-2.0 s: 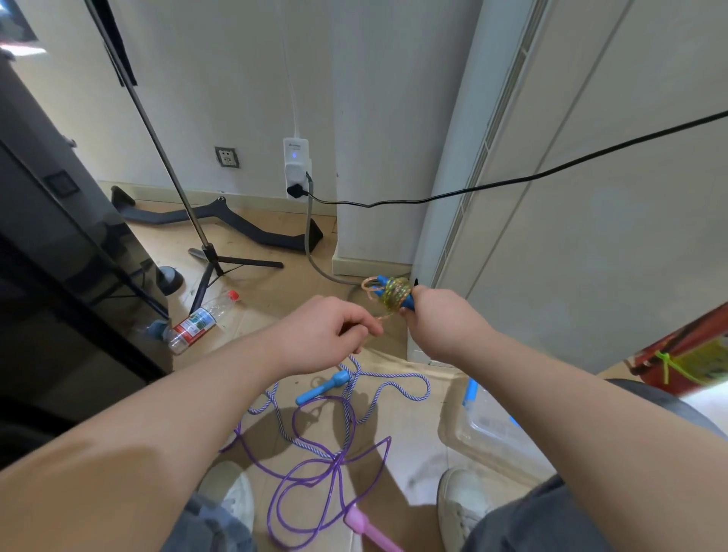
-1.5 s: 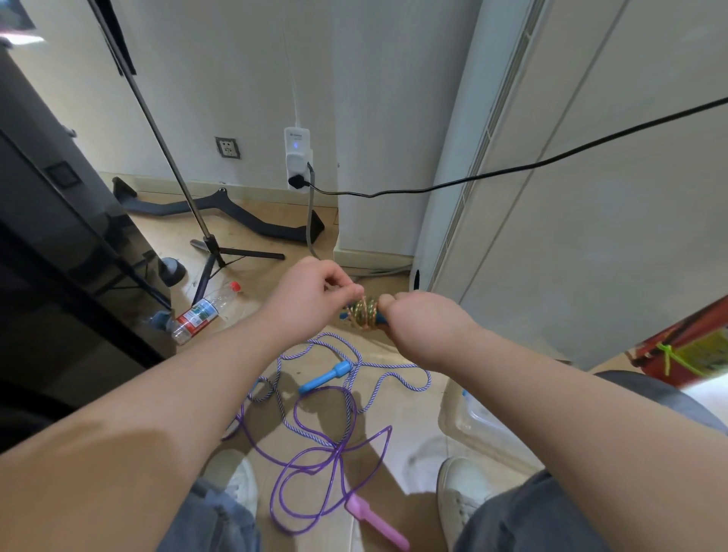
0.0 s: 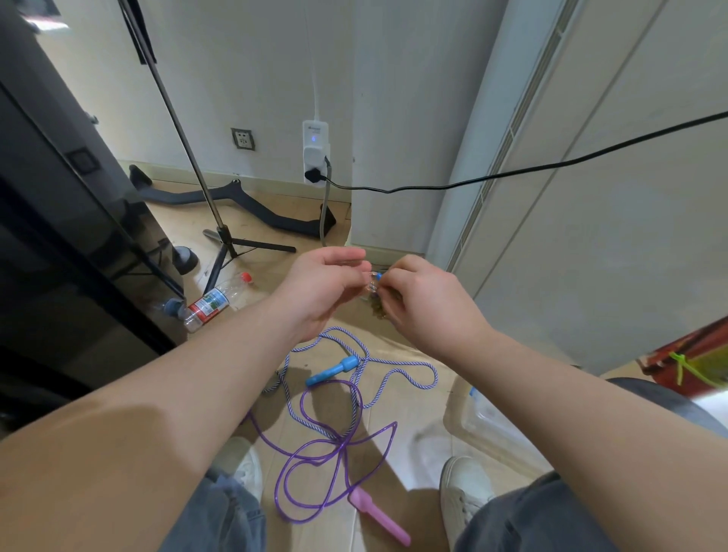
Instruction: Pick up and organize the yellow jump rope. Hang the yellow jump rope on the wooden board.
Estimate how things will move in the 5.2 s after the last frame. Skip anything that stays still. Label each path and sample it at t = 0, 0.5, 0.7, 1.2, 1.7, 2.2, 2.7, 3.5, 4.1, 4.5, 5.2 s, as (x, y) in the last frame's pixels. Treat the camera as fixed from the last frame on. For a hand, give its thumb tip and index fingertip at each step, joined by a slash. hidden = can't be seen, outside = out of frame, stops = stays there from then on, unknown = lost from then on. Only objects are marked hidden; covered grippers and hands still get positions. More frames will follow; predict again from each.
yellow jump rope with blue handles: (378, 294) (387, 301) (388, 301) (384, 311) (383, 329) (402, 329) (357, 315) (325, 235) outside outside outside
left hand: (365, 280)/(366, 255) (375, 270)/(374, 269) (377, 274)/(378, 271) (355, 268)/(367, 256) (351, 271)/(358, 259) (365, 281)/(366, 271) (340, 254)/(336, 248) (308, 168)/(306, 161) outside unknown
right hand: (381, 284)/(386, 293) (389, 281)/(380, 275) (387, 284)/(381, 279) (365, 306)/(378, 285) (362, 335)/(364, 317) (396, 331)/(396, 329) (350, 291)/(362, 291) (311, 176)/(309, 183) outside outside unknown

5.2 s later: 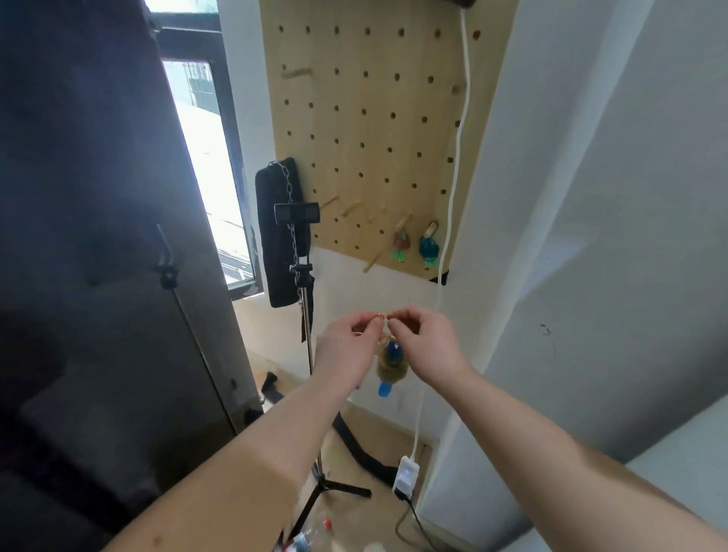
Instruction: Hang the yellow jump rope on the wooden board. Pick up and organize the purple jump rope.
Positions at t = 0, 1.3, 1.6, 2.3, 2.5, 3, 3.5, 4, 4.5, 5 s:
yellow jump rope with blue handles: (391, 364) (371, 245) (377, 237) (377, 231) (377, 235) (377, 235) (377, 235) hidden hidden hidden
left hand: (377, 311)/(382, 307) (364, 210)/(368, 206) (371, 205)/(375, 203) (356, 224)/(361, 220) (358, 239)/(365, 234) (381, 361)/(374, 341) (435, 497)/(406, 454) outside outside outside
right hand: (392, 317)/(387, 315) (372, 208)/(371, 211) (379, 204)/(379, 204) (385, 204)/(383, 201) (382, 220)/(380, 214) (399, 334)/(403, 316) (443, 474)/(460, 442) outside outside outside

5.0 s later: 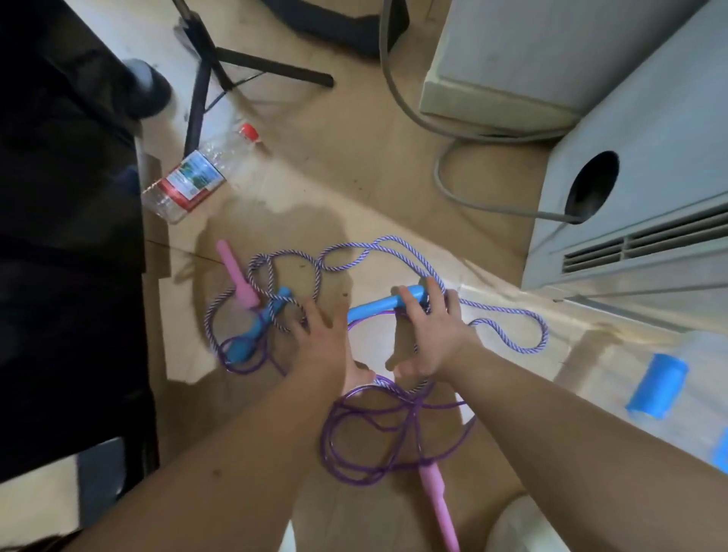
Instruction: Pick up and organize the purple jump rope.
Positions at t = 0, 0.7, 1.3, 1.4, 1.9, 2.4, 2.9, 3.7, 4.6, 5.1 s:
purple jump rope with pink handles: (375, 421) (376, 472) hidden hidden hidden hidden hidden hidden hidden hidden
striped jump rope with blue handles: (370, 302) (381, 330) (410, 326) (418, 326) (427, 442) (421, 405) stops
left hand: (374, 373)/(341, 299) (371, 359)/(385, 361) (399, 347)/(443, 351) (449, 368)/(495, 374) unknown
right hand: (397, 370)/(399, 291) (399, 357)/(410, 337) (455, 381)/(485, 337) (462, 411)/(499, 329) unknown

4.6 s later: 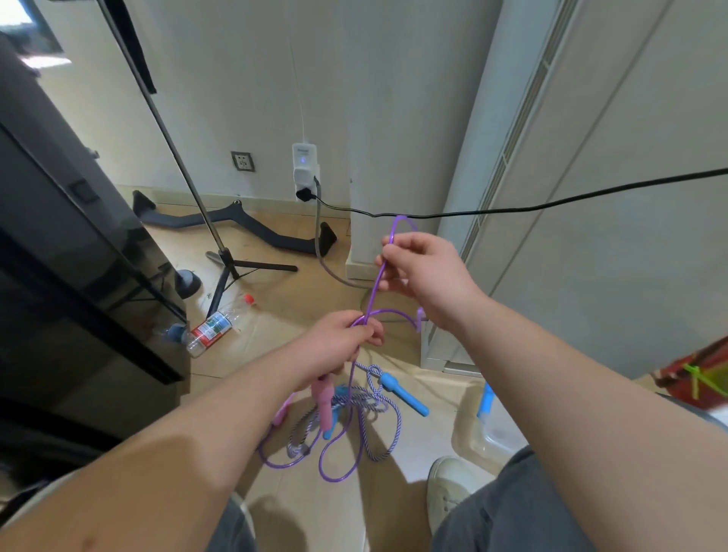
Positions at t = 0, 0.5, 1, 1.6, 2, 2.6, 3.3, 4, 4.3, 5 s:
purple jump rope with pink handles: (355, 347) (327, 339) (355, 341) (321, 344) (325, 345) (345, 347) (328, 352) (339, 356) (332, 362) (322, 344)
left hand: (369, 324)/(379, 333) (335, 259)/(346, 267) (362, 336)/(366, 341) (336, 272)/(345, 289) (324, 263)/(339, 285) (354, 321)/(362, 320) (330, 272)/(339, 276) (355, 350)/(349, 338) (344, 307)/(346, 297) (321, 279)/(332, 299)
right hand: (385, 251)/(380, 250) (352, 346)/(342, 340) (379, 245)/(372, 249) (335, 341)/(351, 341) (333, 325)/(339, 321) (386, 247)/(376, 258) (363, 349)/(338, 332) (379, 245)/(367, 252) (359, 307)/(353, 298) (359, 265)/(348, 266)

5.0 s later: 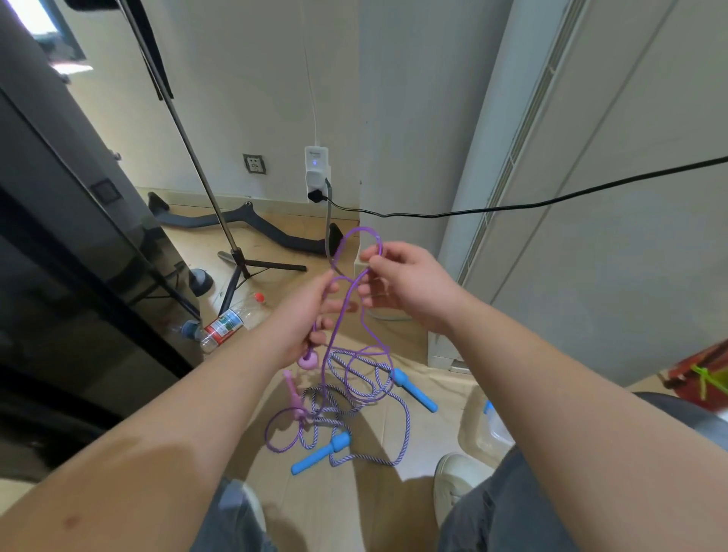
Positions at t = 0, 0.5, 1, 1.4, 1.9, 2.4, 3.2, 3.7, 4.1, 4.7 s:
purple jump rope with pink handles: (336, 336) (348, 347) (334, 352) (337, 354) (349, 359) (339, 354) (351, 354) (348, 354) (344, 354) (339, 342)
left hand: (334, 274)/(345, 294) (347, 288)/(359, 285) (332, 268)/(331, 260) (325, 277)/(328, 265) (355, 298)/(355, 291) (328, 278)/(328, 268) (345, 278)/(350, 278) (326, 254)/(329, 258) (322, 256)/(327, 261) (302, 246)/(296, 251)
right hand: (371, 260)/(362, 262) (383, 288)/(370, 286) (334, 349)/(328, 333) (349, 295)/(347, 310) (382, 285)/(371, 291) (349, 309)/(346, 322) (373, 339)/(354, 336) (360, 377)/(365, 361) (338, 355)/(343, 338) (323, 372)/(314, 359)

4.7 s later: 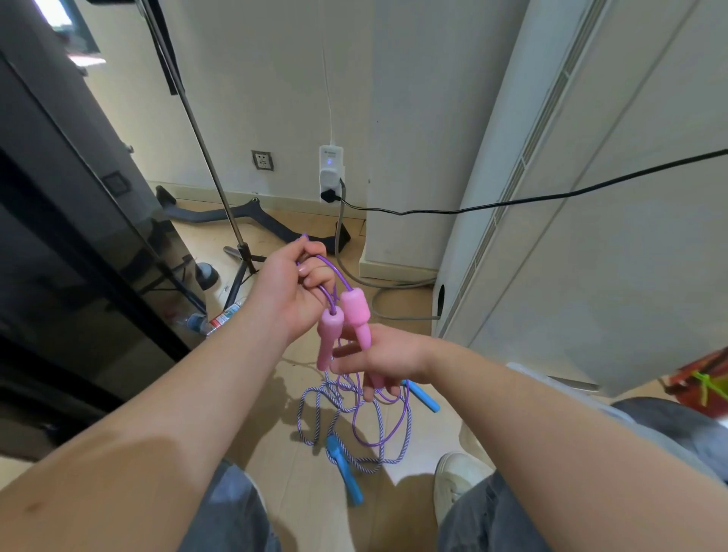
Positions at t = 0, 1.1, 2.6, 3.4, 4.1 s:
purple jump rope with pink handles: (349, 336) (358, 323) (354, 304) (357, 358) (349, 287)
left hand: (315, 241)/(309, 245) (316, 306)/(337, 250) (320, 289)/(337, 281) (361, 345)/(342, 354) (343, 295)/(335, 330)
right hand: (332, 365)/(324, 352) (368, 347)/(365, 344) (364, 324)/(352, 322) (387, 344)/(376, 336) (369, 305)/(370, 307)

